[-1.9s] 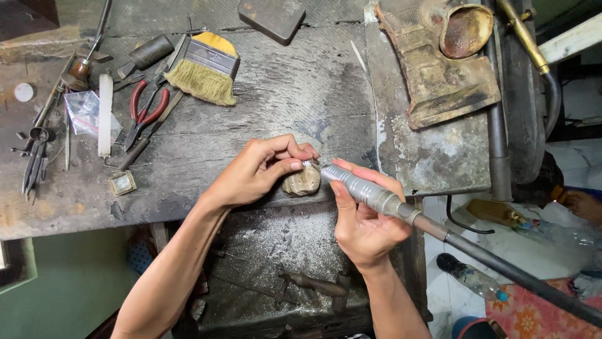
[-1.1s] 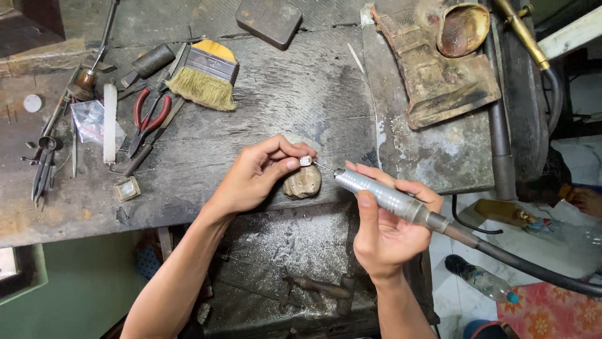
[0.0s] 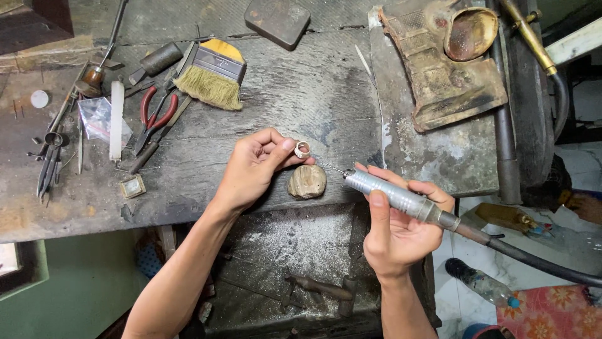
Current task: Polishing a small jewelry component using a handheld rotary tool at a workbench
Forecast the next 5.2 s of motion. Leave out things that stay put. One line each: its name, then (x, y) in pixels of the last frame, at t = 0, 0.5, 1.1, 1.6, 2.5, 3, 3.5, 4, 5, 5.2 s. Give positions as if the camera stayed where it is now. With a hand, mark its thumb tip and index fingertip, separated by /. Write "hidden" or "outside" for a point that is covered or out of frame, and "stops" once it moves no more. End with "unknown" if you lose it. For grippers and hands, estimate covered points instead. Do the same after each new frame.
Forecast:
small silver ring: (302, 150) (311, 164) stops
silver rotary tool handpiece: (395, 197) (388, 189) (379, 193) (378, 194) (377, 194) (377, 192) (377, 193) (376, 192) (402, 195) (390, 196)
left hand: (291, 143)/(288, 154) (303, 167)/(313, 156) (302, 167)/(310, 164) (302, 166)/(310, 164) (303, 166)/(309, 164) (302, 166)/(306, 166) (303, 166)/(309, 166) (304, 165)/(308, 166) (301, 164)/(310, 163) (302, 165)/(313, 162)
right hand: (378, 192)/(410, 187) (377, 190)/(400, 181) (364, 192)/(389, 187) (364, 191)/(389, 189) (360, 192)/(383, 185) (352, 187)/(372, 176) (354, 186)/(373, 177) (349, 186)/(367, 174) (384, 191)/(418, 186) (372, 195)/(398, 189)

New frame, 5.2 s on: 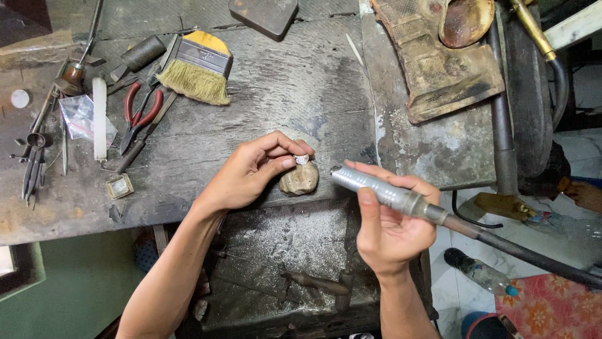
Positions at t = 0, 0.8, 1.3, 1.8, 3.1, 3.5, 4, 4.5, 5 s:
silver rotary tool handpiece: (383, 191) (372, 190) (372, 190) (372, 189) (371, 189) (372, 190) (368, 188) (367, 190) (364, 193)
right hand: (364, 191)/(391, 184) (353, 186)/(381, 179) (354, 184)/(378, 180) (352, 185)/(379, 181) (348, 181)/(375, 181) (349, 183)/(375, 181) (343, 181)/(364, 171) (335, 183)/(355, 171) (330, 184)/(351, 173)

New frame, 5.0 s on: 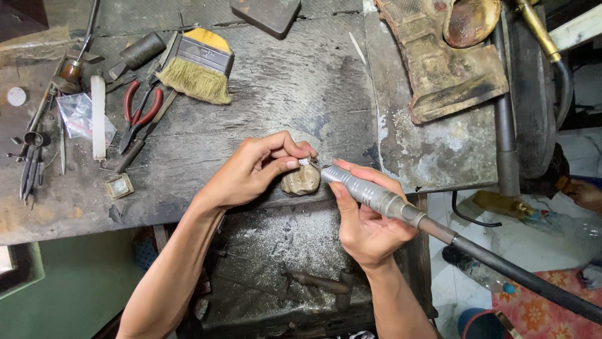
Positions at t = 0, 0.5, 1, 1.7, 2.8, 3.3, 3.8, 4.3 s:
silver rotary tool handpiece: (367, 192) (369, 194) (369, 187) (383, 192) (366, 197) (369, 198) (365, 191) (373, 196)
right hand: (333, 183)/(354, 172) (333, 182)/(355, 172) (329, 177)/(350, 167) (363, 192)/(391, 185) (336, 188)/(369, 184) (336, 190)/(367, 183) (326, 185)/(354, 176) (331, 185)/(358, 175)

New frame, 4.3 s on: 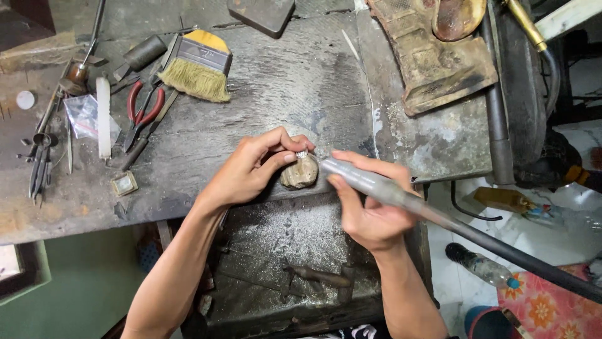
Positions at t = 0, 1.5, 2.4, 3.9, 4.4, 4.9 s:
silver rotary tool handpiece: (368, 183) (380, 179) (371, 179) (368, 176) stops
right hand: (327, 173)/(353, 163) (355, 176)/(392, 172) (355, 174)/(382, 171) (340, 169)/(365, 161) (336, 168)/(362, 160) (330, 168)/(355, 157)

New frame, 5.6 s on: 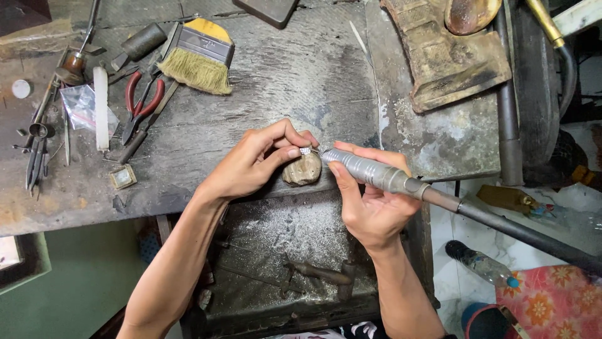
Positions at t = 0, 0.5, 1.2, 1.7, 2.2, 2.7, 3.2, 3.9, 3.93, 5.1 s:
small silver ring: (306, 150) (305, 149) (295, 139) (293, 141) (294, 143) (290, 139) (265, 141) (265, 141) (265, 141) (295, 143)
silver rotary tool handpiece: (369, 171) (376, 173) (405, 199) (398, 197) (396, 196) (400, 198) (403, 205) (381, 208) (377, 209) (395, 188)
white wax stick: (101, 108) (101, 108) (101, 108) (101, 108) (101, 108) (101, 108) (101, 108) (153, 117) (187, 134) (156, 135)
left hand: (298, 148)/(302, 151) (298, 148)/(299, 151) (288, 128)/(302, 130) (289, 126)/(308, 130) (290, 128)/(309, 133) (284, 139)/(291, 132) (274, 214)/(248, 238) (161, 153)/(156, 135) (187, 168)/(185, 151) (290, 150)/(298, 131)
right hand: (334, 163)/(358, 154) (338, 166)/(364, 152) (378, 193)/(406, 188) (374, 191)/(400, 187) (373, 191)/(399, 188) (380, 194)/(406, 189) (383, 199)/(411, 195) (356, 207)/(388, 197) (353, 210)/(384, 199) (378, 186)/(409, 178)

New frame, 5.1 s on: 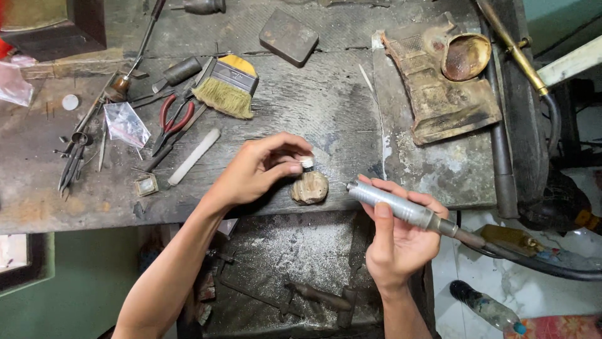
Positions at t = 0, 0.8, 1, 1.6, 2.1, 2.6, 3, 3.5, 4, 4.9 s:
small silver ring: (307, 163) (316, 170) stops
silver rotary tool handpiece: (396, 206) (378, 198) (372, 203) (375, 196) (372, 193) (375, 192) (391, 190) (380, 193) (373, 191) (406, 200)
left hand: (302, 168)/(310, 152) (310, 169)/(309, 171) (310, 168)/(309, 172) (310, 168)/(305, 173) (311, 168)/(305, 173) (313, 172)/(314, 169) (308, 168)/(306, 171) (308, 169)/(310, 171) (313, 173)/(316, 171) (309, 172)/(316, 166)
right hand: (381, 203)/(409, 198) (360, 193)/(385, 190) (350, 195)/(377, 192) (346, 189)/(369, 181) (341, 183)/(359, 173) (340, 183)/(362, 173) (370, 191)/(393, 181) (360, 191)/(386, 184) (347, 183)/(364, 175) (382, 191)/(405, 184)

